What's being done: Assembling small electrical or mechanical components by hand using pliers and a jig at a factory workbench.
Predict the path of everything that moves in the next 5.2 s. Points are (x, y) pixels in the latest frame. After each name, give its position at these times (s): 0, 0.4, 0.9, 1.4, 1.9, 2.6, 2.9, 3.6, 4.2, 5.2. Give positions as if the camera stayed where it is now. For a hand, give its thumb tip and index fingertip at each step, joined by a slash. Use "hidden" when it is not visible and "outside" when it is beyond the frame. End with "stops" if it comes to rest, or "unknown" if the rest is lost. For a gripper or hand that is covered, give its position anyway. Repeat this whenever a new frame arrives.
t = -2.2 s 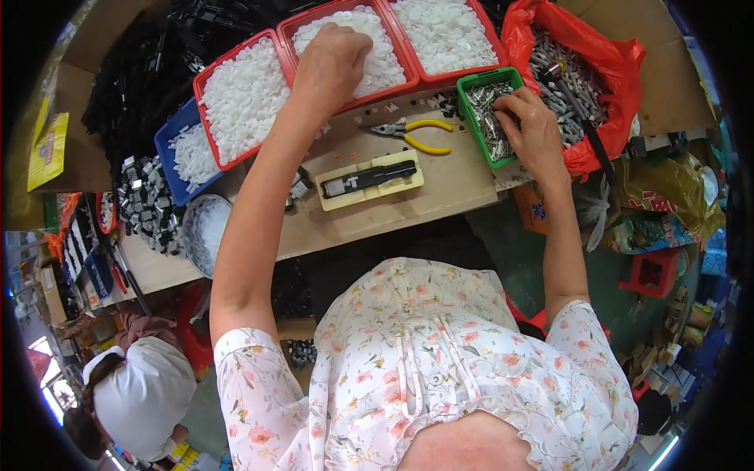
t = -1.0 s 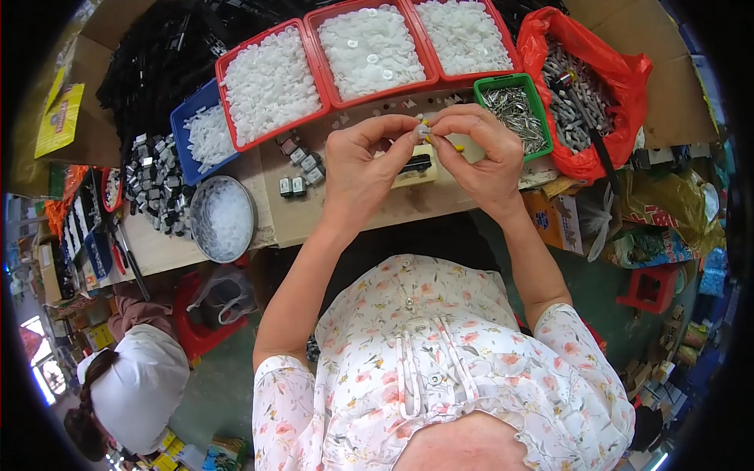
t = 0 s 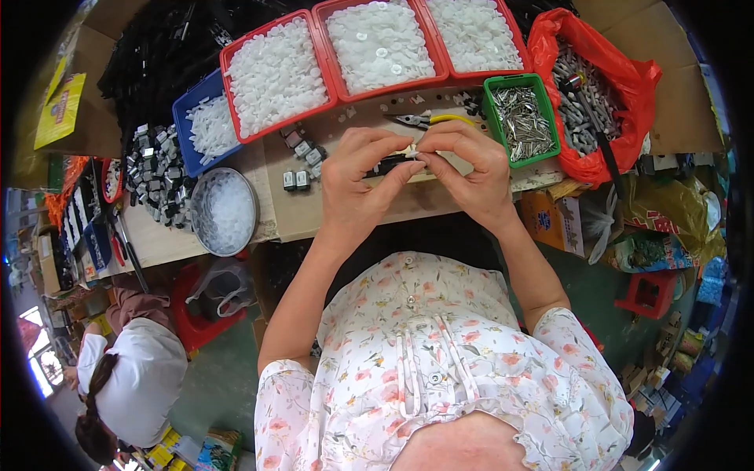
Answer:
small white plastic gear: (410, 151) (384, 163) (375, 166) stops
small white plastic gear: hidden hidden hidden hidden hidden hidden hidden (476, 81) (439, 102) (435, 130)
thin metal pin: hidden hidden hidden hidden hidden hidden hidden (499, 96) (450, 110) (438, 130)
left hand: (412, 168)/(406, 139) (384, 182)/(373, 154) (380, 196)/(377, 177) (382, 193)/(384, 173) (382, 195)/(384, 174) (453, 71)/(457, 62) (465, 63)/(466, 55) (474, 76)/(470, 78) (430, 103)/(428, 97) (424, 122)/(431, 130)
right hand: (424, 157)/(425, 148) (406, 169)/(404, 159) (400, 172)/(396, 163) (399, 170)/(396, 161) (446, 146)/(444, 134) (530, 124)/(532, 117) (532, 125)/(535, 118) (510, 106)/(515, 100) (463, 121)/(469, 112) (447, 131)/(443, 117)

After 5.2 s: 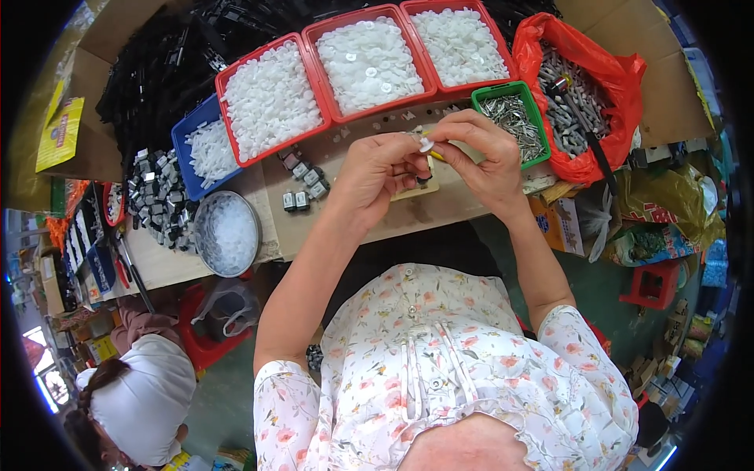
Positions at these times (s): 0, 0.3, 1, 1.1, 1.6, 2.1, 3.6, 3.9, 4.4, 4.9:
small white plastic gear: (425, 145) (420, 142) (408, 158) (403, 160) (392, 177) (378, 181) stops
thin metal pin: (429, 145) (424, 145) (416, 159) (412, 160) hidden hidden hidden hidden hidden hidden
left hand: (415, 138)/(422, 146) (414, 145)/(416, 135) (415, 171)/(411, 148) (415, 173)/(406, 150) (384, 204)/(375, 183) (387, 209)/(384, 190) (302, 181)/(296, 171) (219, 159)/(215, 151) (221, 153)/(215, 150) (215, 155)/(213, 149)
right hand: (437, 146)/(433, 133) (436, 152)/(434, 142) (422, 165)/(420, 154) (419, 168)/(417, 157) (408, 182)/(408, 173) (400, 186)/(395, 179) (514, 117)/(507, 102) (517, 120)/(516, 110) (515, 116)/(514, 111) (521, 114)/(520, 108)

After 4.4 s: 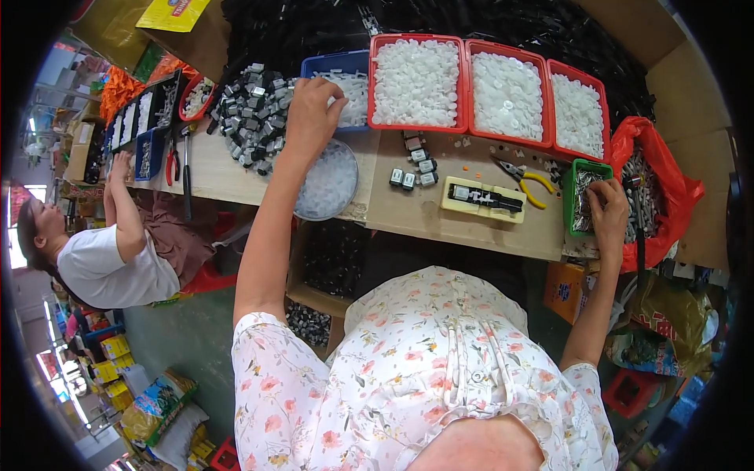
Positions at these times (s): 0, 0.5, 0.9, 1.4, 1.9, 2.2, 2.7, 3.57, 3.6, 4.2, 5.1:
white plastic rod: hidden (335, 101) (317, 139) (331, 143) (347, 147) (315, 154) (308, 162) (305, 160) (300, 165) (295, 170) (298, 157)
left hand: (343, 104)/(338, 98) (338, 103)/(338, 96) (308, 142)/(307, 135) (319, 152)/(322, 148) (337, 153)/(335, 148) (307, 159)/(305, 153) (296, 169)/(295, 159) (293, 170)/(293, 163) (290, 172)/(291, 165) (290, 175)/(290, 171) (289, 160)/(287, 155)
right hand: (593, 191)/(595, 187) (599, 191)/(600, 186) (600, 187)/(601, 183) (605, 191)/(607, 187) (589, 183)/(591, 177) (603, 205)/(605, 195) (624, 205)/(625, 198) (635, 196)/(638, 187) (634, 195)/(637, 185) (636, 190)/(639, 184) (645, 198)/(648, 193)

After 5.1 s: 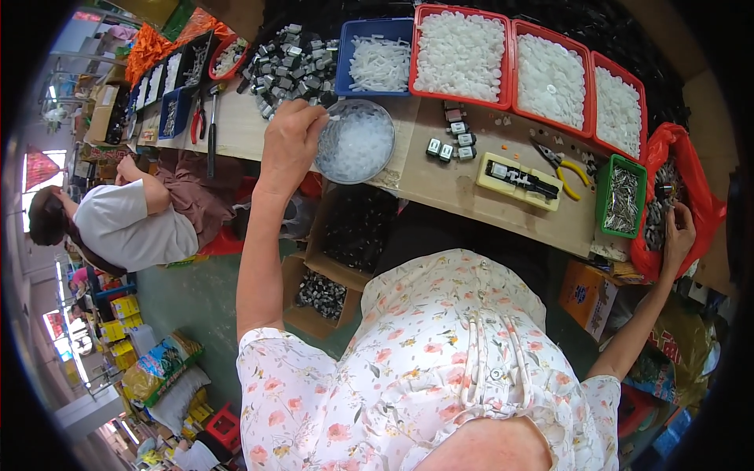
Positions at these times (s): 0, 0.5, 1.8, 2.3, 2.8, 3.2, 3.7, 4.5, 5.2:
white plastic rod: (332, 118) (366, 111) (516, 163) (522, 168) (528, 170) (517, 170) (526, 177) stops
gray cylindrical part: hidden hidden (552, 176) (549, 177) (550, 177) (542, 180) (545, 189) stops
left hand: (322, 120)/(321, 115) (359, 105)/(356, 101) (503, 166)/(502, 159) (512, 169)/(513, 163) (510, 179)/(523, 156) (508, 175)/(510, 166) (518, 179)/(521, 172) stops
right hand: (673, 210)/(676, 205) (672, 214)/(674, 209) (566, 183)/(567, 172) (564, 187)/(568, 177) (561, 184)/(564, 175) (556, 196)/(560, 183) (551, 206)/(552, 187) (556, 210)/(563, 188) (555, 215)/(564, 191)

